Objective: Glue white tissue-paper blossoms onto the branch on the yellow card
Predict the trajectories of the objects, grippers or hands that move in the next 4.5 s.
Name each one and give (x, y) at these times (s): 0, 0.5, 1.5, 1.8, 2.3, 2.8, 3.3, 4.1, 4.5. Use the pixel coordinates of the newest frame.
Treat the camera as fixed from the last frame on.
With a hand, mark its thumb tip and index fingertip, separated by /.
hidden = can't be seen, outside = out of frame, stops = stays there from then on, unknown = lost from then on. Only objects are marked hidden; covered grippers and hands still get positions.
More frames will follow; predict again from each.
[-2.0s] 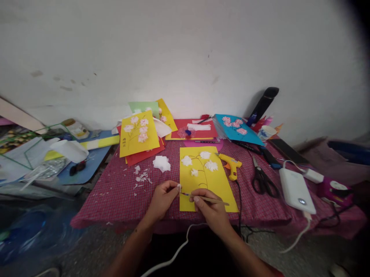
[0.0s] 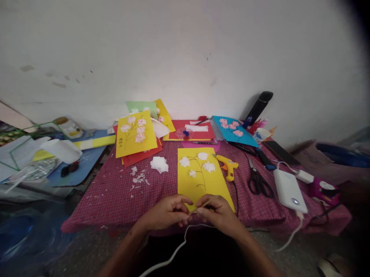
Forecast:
wooden pencil: (201, 207) (202, 204) (203, 181) (203, 182) (203, 183) (205, 182) (204, 182) (213, 188) (218, 187)
small white tissue-paper piece: (190, 214) hidden hidden hidden (192, 176) stops
left hand: (188, 219)/(193, 208) (189, 206)/(197, 200) (186, 181)/(190, 179) (186, 180)/(189, 181) (190, 181)/(188, 180) (189, 178)/(188, 181) (190, 178)/(192, 178) (190, 178)/(192, 174) (168, 181)/(170, 182)
right hand: (198, 209)/(196, 212) (200, 205)/(197, 207) (198, 182)/(198, 181) (198, 182)/(198, 180) (199, 182)/(198, 181) (199, 182)/(199, 181) (200, 181)/(198, 180) (209, 187)/(209, 185) (212, 185)/(213, 185)

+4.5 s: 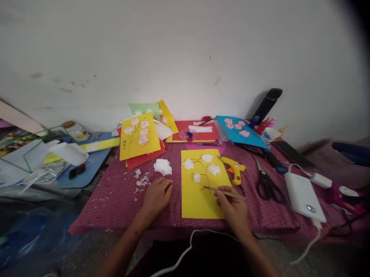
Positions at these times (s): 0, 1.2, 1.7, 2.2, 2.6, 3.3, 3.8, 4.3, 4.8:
wooden pencil: (224, 192) (222, 192) (219, 194) (206, 201) (209, 200) (210, 202) (210, 201) (190, 164) (186, 165)
small white tissue-paper piece: hidden (167, 169) (168, 180) (184, 193) (185, 194) (190, 205) (192, 207) hidden hidden
left hand: (171, 185)/(174, 186) (164, 175)/(165, 177) (167, 179)/(166, 183) (180, 193)/(179, 193) (184, 198)/(181, 194) (189, 205)/(193, 205) (190, 208)/(196, 209) (187, 181)/(191, 179) (188, 180)/(189, 178)
right hand: (218, 190)/(218, 189) (216, 190)/(217, 190) (217, 195)/(215, 190) (203, 202)/(201, 197) (204, 198)/(203, 196) (206, 198)/(204, 197) (202, 201)/(202, 201) (188, 168)/(191, 174) (186, 170)/(188, 173)

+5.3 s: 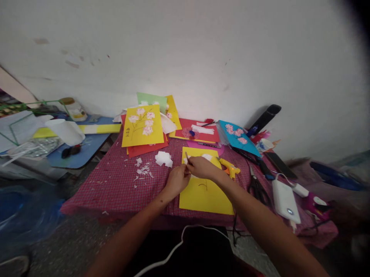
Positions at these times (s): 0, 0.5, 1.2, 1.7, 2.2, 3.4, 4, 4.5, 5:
wooden pencil: (188, 161) (187, 164) (188, 163) (190, 162) (205, 169) (220, 200) (231, 181) (219, 174) (216, 174)
small white tissue-paper piece: hidden hidden hidden hidden (192, 179) (202, 200) (212, 178) (205, 172) (200, 173)
left hand: (187, 174)/(188, 173) (186, 175)/(189, 174) (187, 176)/(189, 175) (186, 178)/(189, 176) (191, 183)/(193, 179) (198, 201)/(203, 196) (197, 177)/(202, 171) (198, 179)/(200, 175) (196, 178)/(200, 176)
right hand: (189, 165)/(190, 168) (189, 167)/(190, 168) (190, 167)/(191, 170) (190, 166)/(192, 169) (198, 173)/(199, 177) (213, 201)/(211, 203) (224, 178)/(222, 179) (212, 172)/(211, 173) (210, 173)/(208, 173)

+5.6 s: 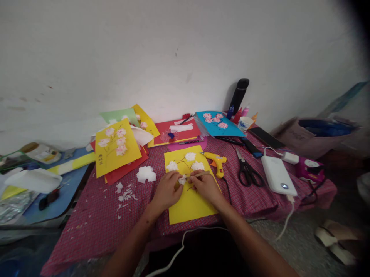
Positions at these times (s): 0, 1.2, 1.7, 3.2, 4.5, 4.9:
wooden pencil: (198, 175) (201, 173) (201, 174) (199, 174) (205, 198) (205, 198)
left hand: (180, 185)/(184, 178) (184, 187)/(186, 177) (183, 187)/(186, 174) (184, 188)/(185, 175) (173, 197)/(175, 196) (173, 199)/(176, 196)
right hand: (192, 176)/(190, 179) (195, 174)/(196, 175) (194, 174)/(195, 175) (192, 175)/(192, 176) (215, 171)/(221, 174) (221, 167)/(224, 174)

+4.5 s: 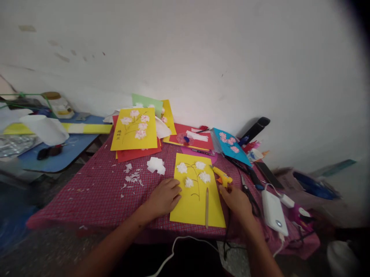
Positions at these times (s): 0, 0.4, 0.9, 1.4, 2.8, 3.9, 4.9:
yellow hot glue gun: (223, 177) (228, 176) (242, 169) (211, 159) (184, 165) stops
right hand: (221, 186)/(224, 191) (229, 184)/(229, 192) (238, 182)/(240, 183) (213, 169)/(219, 169) (193, 170)/(194, 166) (195, 171)/(194, 168) (196, 169)/(195, 167)

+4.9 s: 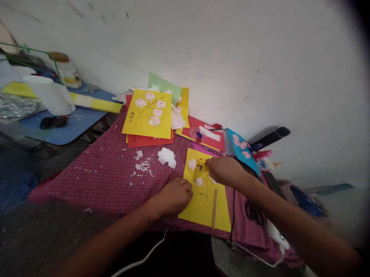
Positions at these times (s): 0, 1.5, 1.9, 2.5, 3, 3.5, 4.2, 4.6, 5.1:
yellow hot glue gun: (202, 164) (203, 163) (203, 163) (205, 163) (206, 163) (210, 164) (250, 187) (239, 184) (242, 188)
left hand: (189, 199)/(188, 198) (189, 199)/(188, 198) (190, 199)/(188, 198) (190, 198)/(188, 198) (190, 198)/(188, 198) (190, 198)/(188, 198) (192, 198)/(192, 199) (194, 201)/(192, 202) (159, 160)/(157, 163)
right hand: (212, 169)/(210, 167) (214, 168)/(213, 166) (214, 168)/(213, 166) (213, 169)/(214, 166) (212, 172)/(214, 168) (212, 173)/(216, 169) (247, 195)/(241, 204) (237, 190)/(238, 196) (217, 208)/(217, 205)

